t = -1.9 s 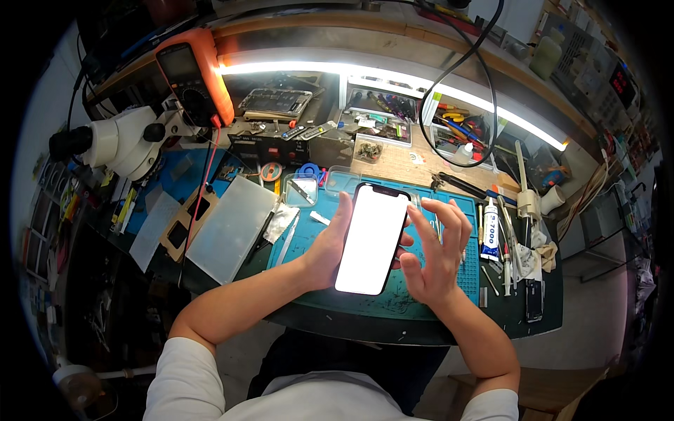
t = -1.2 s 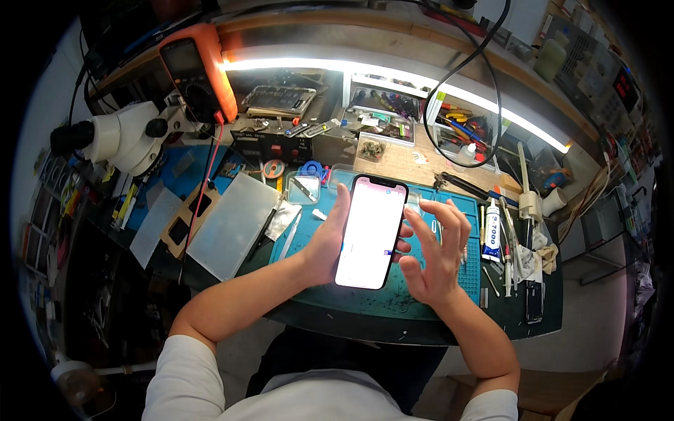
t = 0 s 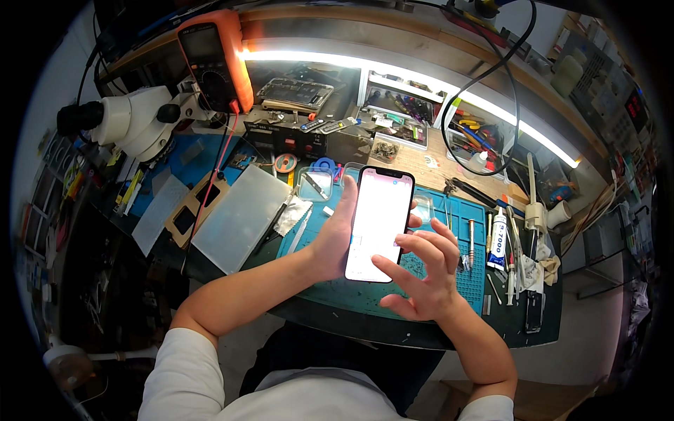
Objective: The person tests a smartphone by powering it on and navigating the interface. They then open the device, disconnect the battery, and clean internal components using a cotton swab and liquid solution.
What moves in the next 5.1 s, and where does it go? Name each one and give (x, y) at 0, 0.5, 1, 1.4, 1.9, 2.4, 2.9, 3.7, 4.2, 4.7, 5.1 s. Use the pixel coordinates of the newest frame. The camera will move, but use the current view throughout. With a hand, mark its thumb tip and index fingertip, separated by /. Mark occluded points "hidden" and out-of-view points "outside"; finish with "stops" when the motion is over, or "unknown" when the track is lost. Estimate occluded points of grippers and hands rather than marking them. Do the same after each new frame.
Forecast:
black smartphone: (379, 224) (377, 222) (377, 223) (376, 222) (377, 224) (381, 227) (387, 240) (386, 240) (385, 238) (380, 227) (380, 228)
left hand: (343, 172)/(409, 197) (341, 170)/(409, 194) (340, 168)/(408, 194) (339, 170)/(408, 195) (339, 168)/(406, 190) (343, 173)/(406, 194) (366, 187)/(417, 216) (363, 185)/(415, 212) (362, 184)/(415, 211) (350, 173)/(407, 194) (351, 173)/(413, 202)
right hand: (377, 303)/(377, 261) (400, 273)/(411, 232) (403, 275)/(407, 235) (394, 278)/(400, 242) (397, 276)/(404, 237) (385, 282)/(391, 243) (402, 261)/(420, 215) (408, 255)/(425, 214) (413, 258)/(427, 216) (381, 311)/(375, 269) (390, 286)/(390, 246)

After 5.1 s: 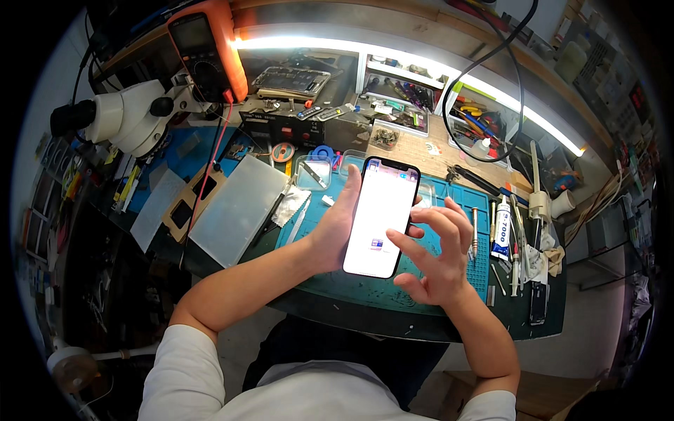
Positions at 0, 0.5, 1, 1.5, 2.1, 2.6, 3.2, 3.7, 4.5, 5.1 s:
left hand: (349, 160)/(415, 190) (348, 160)/(411, 183) (342, 157)/(407, 177) (344, 156)/(407, 175) (340, 153)/(413, 184) (350, 161)/(415, 190) (353, 163)/(413, 191) (352, 163)/(415, 192) (339, 158)/(406, 182) (357, 167)/(414, 190)
right hand: (392, 278)/(392, 235) (395, 275)/(398, 227) (376, 312)/(371, 274) (379, 299)/(378, 261) (389, 293)/(388, 251) (392, 287)/(389, 241) (400, 271)/(402, 228) (397, 272)/(400, 229) (389, 303)/(387, 258) (400, 271)/(404, 227)

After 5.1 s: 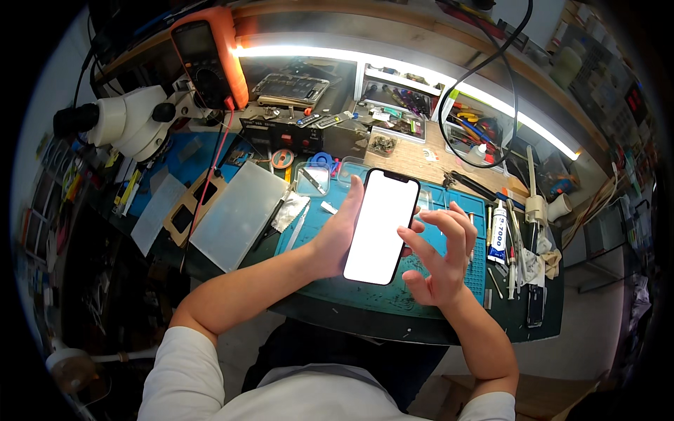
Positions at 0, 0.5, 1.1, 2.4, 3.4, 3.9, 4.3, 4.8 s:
black smartphone: (381, 226) (378, 224) (370, 213) (373, 216) (379, 224) (378, 228) (374, 224) (379, 218)
left hand: (355, 173)/(411, 195) (351, 173)/(406, 192) (337, 166)/(398, 185) (340, 165)/(401, 186) (350, 169)/(409, 197) (359, 177)/(412, 201) (358, 186)/(403, 197) (361, 180)/(404, 197)
right hand: (398, 274)/(401, 232) (396, 267)/(404, 225) (378, 305)/(374, 269) (378, 297)/(375, 260) (413, 240)/(420, 209) (435, 226)/(435, 199) (436, 225)/(436, 198) (438, 222)/(436, 198)

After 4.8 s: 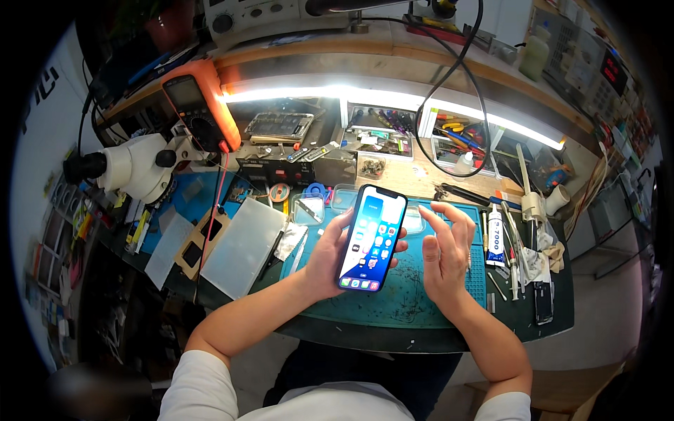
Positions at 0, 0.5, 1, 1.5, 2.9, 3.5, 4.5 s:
black smartphone: (372, 239) (369, 243) (370, 245) (371, 245) (370, 247) (378, 284) (384, 296)
left hand: (349, 205)/(394, 216) (349, 208)/(393, 218) (352, 210)/(394, 221) (352, 210)/(394, 222) (340, 204)/(395, 223) (372, 220)/(401, 272) (389, 314)/(397, 265)

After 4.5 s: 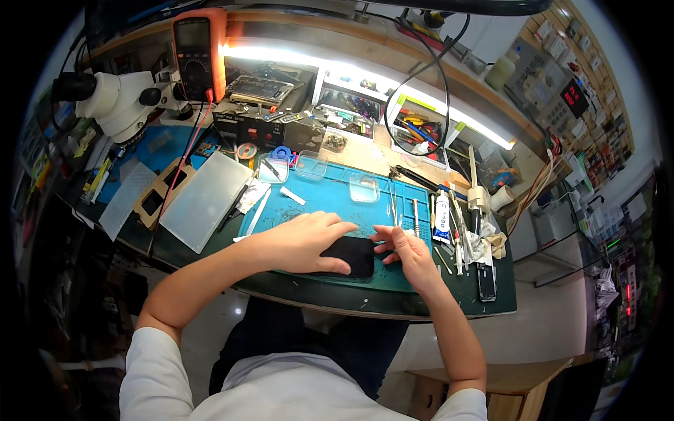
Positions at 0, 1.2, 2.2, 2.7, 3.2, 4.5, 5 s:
metal tweezers: (394, 205) (394, 205) (394, 205) (394, 205) (408, 201) (337, 250) (338, 251)
left hand: (344, 274)/(352, 229) (331, 279)/(344, 237) (309, 235)/(326, 213) (308, 236)/(322, 223) (308, 232)/(325, 200) stops
right hand: (396, 228)/(374, 230) (389, 235)/(372, 233) (373, 235)/(372, 217) (444, 219)/(445, 210) (419, 207)/(422, 196) (343, 256)/(347, 256) (341, 259)/(347, 257)

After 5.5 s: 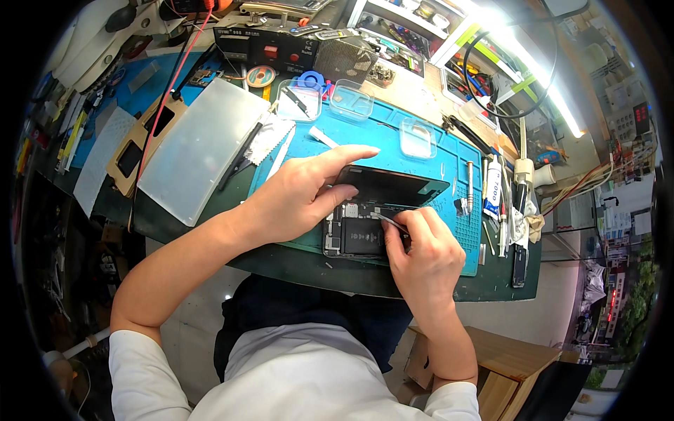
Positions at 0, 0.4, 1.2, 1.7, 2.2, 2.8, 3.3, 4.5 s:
metal tweezers: (395, 224) (397, 223) (400, 223) (402, 224) (513, 240) (516, 234) (513, 238) (402, 216)
left hand: (344, 194)/(372, 153) (345, 194)/(372, 152) (345, 191)/(371, 151) (347, 190)/(370, 150) (341, 190)/(366, 149) (334, 188)/(356, 148) (337, 189)/(358, 148) (339, 190)/(364, 152)
right hand: (392, 228)/(401, 228) (394, 225)/(403, 227) (392, 223)/(404, 223) (393, 223)/(405, 224) (480, 229)/(487, 231) (474, 228)/(483, 228) (467, 229)/(475, 230) (385, 222)/(394, 221)

